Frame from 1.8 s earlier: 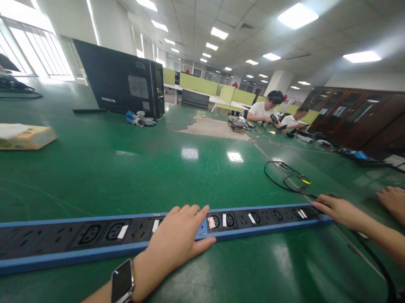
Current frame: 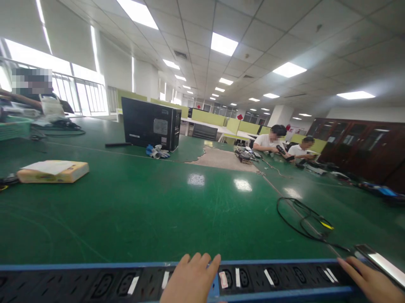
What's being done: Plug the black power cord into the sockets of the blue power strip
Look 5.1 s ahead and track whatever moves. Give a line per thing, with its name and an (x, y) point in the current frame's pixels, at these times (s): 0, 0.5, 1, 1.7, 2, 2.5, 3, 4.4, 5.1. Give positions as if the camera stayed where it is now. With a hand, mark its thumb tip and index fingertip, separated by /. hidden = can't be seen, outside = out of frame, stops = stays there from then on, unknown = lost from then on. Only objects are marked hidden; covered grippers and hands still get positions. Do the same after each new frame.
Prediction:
black power cord with plug: hidden hidden (366, 249) (280, 274) (279, 275) (272, 279) (272, 275) (239, 206) (229, 246)
left hand: outside/(221, 259) outside/(222, 261) outside/(197, 257) outside/(176, 260) outside/(176, 260) outside/(176, 259) outside/(175, 260) outside/(159, 262) outside/(156, 274)

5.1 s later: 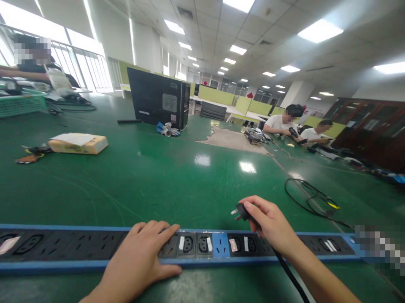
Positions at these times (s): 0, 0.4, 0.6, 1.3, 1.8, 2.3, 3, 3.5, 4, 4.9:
black power cord with plug: (245, 212) (246, 225) (236, 223) (228, 241) (218, 239) (214, 239) (216, 239) (213, 244) (212, 247) (214, 248)
left hand: (175, 268)/(180, 228) (172, 258)/(174, 222) (170, 259)/(174, 221) (170, 260)/(175, 222) (169, 262)/(175, 223) (169, 259)/(174, 221) (215, 270)/(213, 235) (205, 254)/(197, 265) (207, 248)/(203, 265) (208, 249)/(194, 265)
right hand: (245, 202)/(239, 207) (248, 214)/(241, 218) (237, 213)/(231, 217) (231, 234)/(234, 238) (221, 230)/(217, 234) (216, 235)/(213, 234) (211, 245)/(208, 235) (205, 262)/(210, 233) (201, 264)/(204, 235) (208, 252)/(206, 238)

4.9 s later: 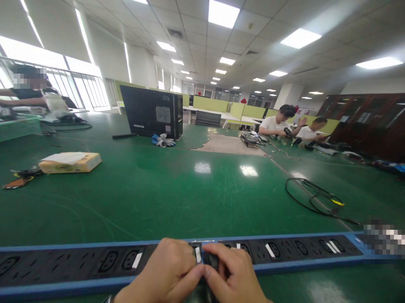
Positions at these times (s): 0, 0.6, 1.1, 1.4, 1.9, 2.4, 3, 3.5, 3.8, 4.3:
black power cord with plug: (211, 263) (211, 263) (211, 262) (211, 261) (211, 261) (212, 261) (211, 261) (236, 237) (310, 221) hidden
left hand: (203, 265)/(189, 286) (204, 264)/(187, 284) (204, 265)/(188, 283) (203, 266)/(187, 285) (204, 264)/(188, 281) (204, 264)/(188, 283) (204, 263)/(190, 280) (200, 270)/(209, 240) (204, 275)/(207, 237) (204, 273)/(208, 237)
right hand: (204, 269)/(202, 252) (204, 270)/(201, 253) (204, 271)/(201, 252) (204, 269)/(202, 252) (203, 269)/(201, 252) (204, 270)/(201, 253) (203, 269)/(201, 254) (230, 240)/(224, 229) (315, 226)/(306, 215) unknown

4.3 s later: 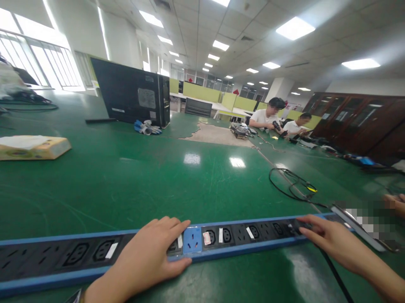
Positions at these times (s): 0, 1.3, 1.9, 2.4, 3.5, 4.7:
black power cord with plug: hidden (332, 203) (287, 227) (277, 230) (239, 229) (196, 243)
left hand: (184, 259)/(190, 225) (182, 264)/(189, 226) (182, 262)/(190, 225) (183, 262)/(190, 226) (181, 267)/(188, 227) (188, 270)/(190, 229)

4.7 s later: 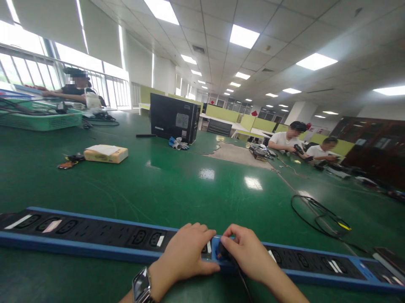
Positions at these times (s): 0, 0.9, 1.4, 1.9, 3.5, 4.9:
black power cord with plug: (225, 249) (219, 245) (297, 224) (397, 254) (353, 263) (321, 258)
left hand: (217, 273)/(218, 237) (214, 265)/(215, 241) stops
right hand: (225, 238)/(226, 246) (220, 241)/(218, 242) (296, 212)/(289, 211) (387, 243)/(391, 257) (347, 254)/(354, 268) (313, 246)/(325, 259)

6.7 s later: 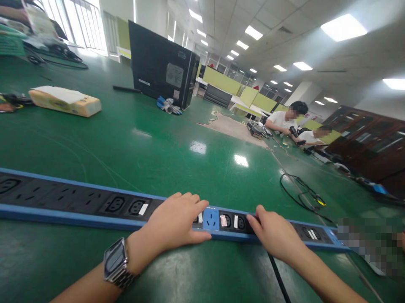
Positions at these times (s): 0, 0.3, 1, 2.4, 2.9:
black power cord with plug: (254, 224) (252, 225) (256, 224) (332, 217) (336, 206)
left hand: (209, 237)/(209, 207) (208, 237)/(208, 208) (204, 237)/(207, 208) (206, 236)/(207, 209) (199, 200)/(196, 195)
right hand: (251, 215)/(258, 223) (250, 218)/(256, 223) (250, 222)/(257, 225) (315, 212)/(314, 204) (342, 196)/(320, 187)

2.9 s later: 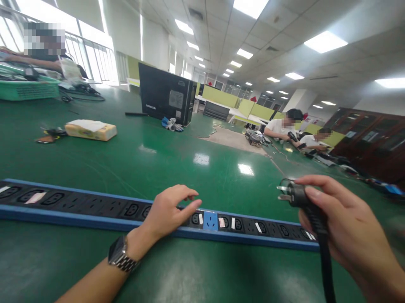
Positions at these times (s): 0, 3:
black power cord with plug: (300, 196) (173, 198)
left hand: (198, 201)/(196, 198) (156, 211)/(148, 223)
right hand: (299, 187)/(291, 183) (264, 204)/(275, 209)

